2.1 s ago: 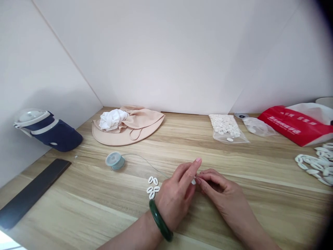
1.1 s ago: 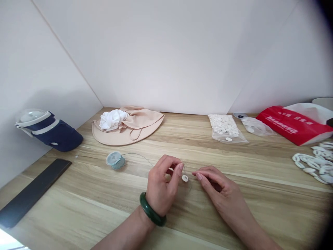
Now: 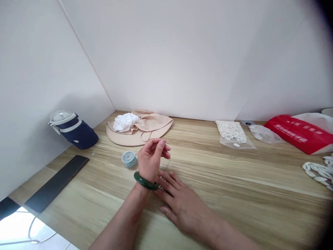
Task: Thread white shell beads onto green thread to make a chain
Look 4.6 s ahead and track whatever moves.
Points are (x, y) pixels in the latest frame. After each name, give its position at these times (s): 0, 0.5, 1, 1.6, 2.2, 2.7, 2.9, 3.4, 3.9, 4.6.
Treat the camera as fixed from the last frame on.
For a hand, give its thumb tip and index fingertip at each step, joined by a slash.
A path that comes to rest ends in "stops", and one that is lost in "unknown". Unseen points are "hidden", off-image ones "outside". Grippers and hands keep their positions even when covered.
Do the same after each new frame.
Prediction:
white cowrie shell bead: (186, 166) (193, 168) stops
white cowrie shell bead: (163, 186) (163, 186) (163, 186) (163, 186) (206, 197) (205, 184) (204, 182) (205, 181) (205, 180) (208, 183)
thin green thread: (169, 161) (160, 166) (171, 169) (175, 170) (177, 171) (173, 168) (173, 168) (173, 168) (174, 168) (175, 168)
left hand: (164, 141)/(165, 143) (203, 172)/(202, 177) (209, 188)/(216, 187) (208, 184)/(213, 186) (207, 201)/(212, 198) (212, 182)/(206, 182) (211, 176)/(211, 180) (209, 177)/(206, 186) (211, 179)/(213, 179) (212, 181)/(214, 178)
right hand: (161, 212)/(151, 190) (219, 203)/(202, 191) (219, 185)/(205, 176) (219, 162)/(219, 164) (217, 177)/(213, 180) (220, 177)/(219, 179) (219, 178)/(218, 180) (214, 184)/(212, 183) (220, 180)/(220, 183) (221, 182)/(221, 185)

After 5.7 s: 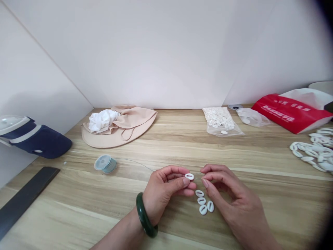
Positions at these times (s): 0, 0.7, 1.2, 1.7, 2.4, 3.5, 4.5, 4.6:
white cowrie shell bead: (189, 176) (191, 178) (192, 180) (193, 180) (193, 181) hidden (194, 182) (192, 181)
left hand: (192, 180)/(190, 174) (193, 180)/(191, 176) (194, 183)/(194, 178) (197, 183)/(197, 173) (192, 182)/(195, 169) (191, 181)/(193, 167) (198, 187)/(194, 183) (196, 185)/(193, 181)
right hand: (206, 182)/(205, 185) (204, 182)/(203, 186) (201, 184)/(197, 185) (200, 183)/(198, 187) (200, 185)/(197, 185) (196, 185)/(196, 182) (203, 179)/(202, 180) (203, 179)/(203, 181)

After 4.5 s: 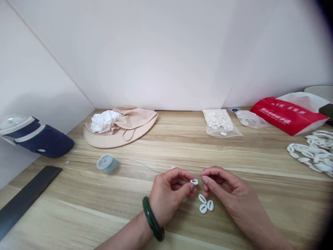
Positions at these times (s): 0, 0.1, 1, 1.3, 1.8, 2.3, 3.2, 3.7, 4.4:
left hand: (198, 185)/(195, 182) (196, 184)/(193, 180) (196, 183)/(192, 171) (198, 184)/(194, 173) (199, 184)/(197, 172) (197, 182)/(196, 176) (196, 183)/(195, 176) (196, 183)/(197, 176) (193, 180)/(194, 179)
right hand: (203, 178)/(202, 179) (203, 178)/(203, 180) (200, 184)/(198, 185) (199, 183)/(197, 183) (202, 185)/(197, 186) (202, 182)/(199, 182) (201, 183)/(198, 184) (202, 184)/(199, 186) (199, 179)/(202, 184)

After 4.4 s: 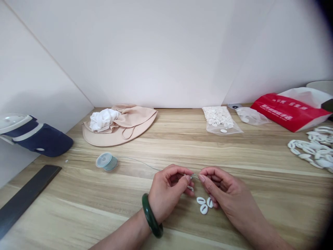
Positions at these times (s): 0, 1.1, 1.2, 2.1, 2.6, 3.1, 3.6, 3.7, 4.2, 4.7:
white cowrie shell bead: hidden hidden hidden hidden hidden hidden hidden (180, 171) (166, 164) (166, 164)
white cowrie shell bead: (189, 178) (193, 177) (193, 177) (193, 179) (193, 179) (195, 180) (200, 176) (202, 174) (196, 177) (203, 183)
thin green thread: (156, 169) (156, 170) (156, 170) (157, 170) (157, 170) (156, 171) (150, 168) (191, 169) (193, 167) (205, 166)
left hand: (193, 177)/(193, 176) (196, 180)/(194, 174) (197, 180)/(195, 174) (199, 182)/(197, 175) (199, 183)/(197, 175) (194, 178)/(195, 169) (185, 171)/(185, 159) (179, 165)/(180, 154) (179, 167)/(181, 155) (188, 177)/(193, 159)
right hand: (198, 176)/(201, 181) (201, 178)/(199, 183) (201, 178)/(198, 184) (200, 179)/(198, 183) (198, 179)/(196, 183) (196, 183)/(194, 181) (201, 178)/(199, 168) (202, 176)/(200, 168) (204, 175)/(196, 164) (210, 169)/(206, 172)

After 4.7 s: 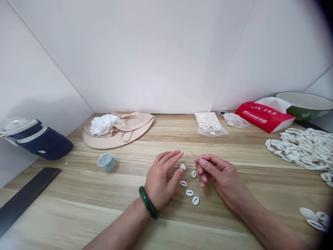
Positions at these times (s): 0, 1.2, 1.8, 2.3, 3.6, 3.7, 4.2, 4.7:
white cowrie shell bead: (194, 174) hidden hidden (169, 163) stops
white cowrie shell bead: (183, 183) (183, 183) (184, 183) (187, 172) (184, 168) (183, 166) stops
thin green thread: (196, 160) (188, 163) (186, 164) (158, 162) (154, 163) (153, 162) stops
left hand: (182, 170)/(185, 154) (173, 166)/(179, 168) (182, 183)/(188, 184) (188, 170)/(194, 176) (185, 167)/(185, 166) (184, 166)/(184, 164) stops
right hand: (199, 161)/(196, 165) (208, 157)/(207, 158) (210, 155)/(208, 156) (192, 175)/(188, 177) (195, 170)/(192, 172) (195, 171)/(193, 174) (198, 171)/(197, 177) (197, 171)/(196, 177)

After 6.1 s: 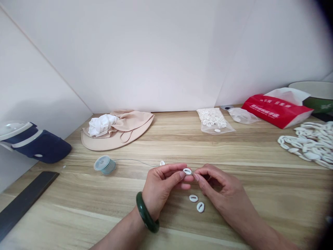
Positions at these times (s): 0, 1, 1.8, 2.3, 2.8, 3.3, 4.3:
white cowrie shell bead: (187, 171) (189, 173) (189, 173) (187, 179) (190, 173) (189, 179) (195, 176)
left hand: (187, 171)/(188, 166) (189, 174)/(189, 169) (187, 173)/(191, 170) (188, 177)/(190, 176) (190, 175)/(193, 171) (190, 177)/(194, 179) (194, 177)/(190, 170)
right hand: (196, 176)/(193, 182) (195, 177)/(191, 181) (195, 177)/(191, 180) (192, 184)/(191, 187) (196, 177)/(191, 181) (193, 180)/(191, 179) (196, 171)/(194, 174)

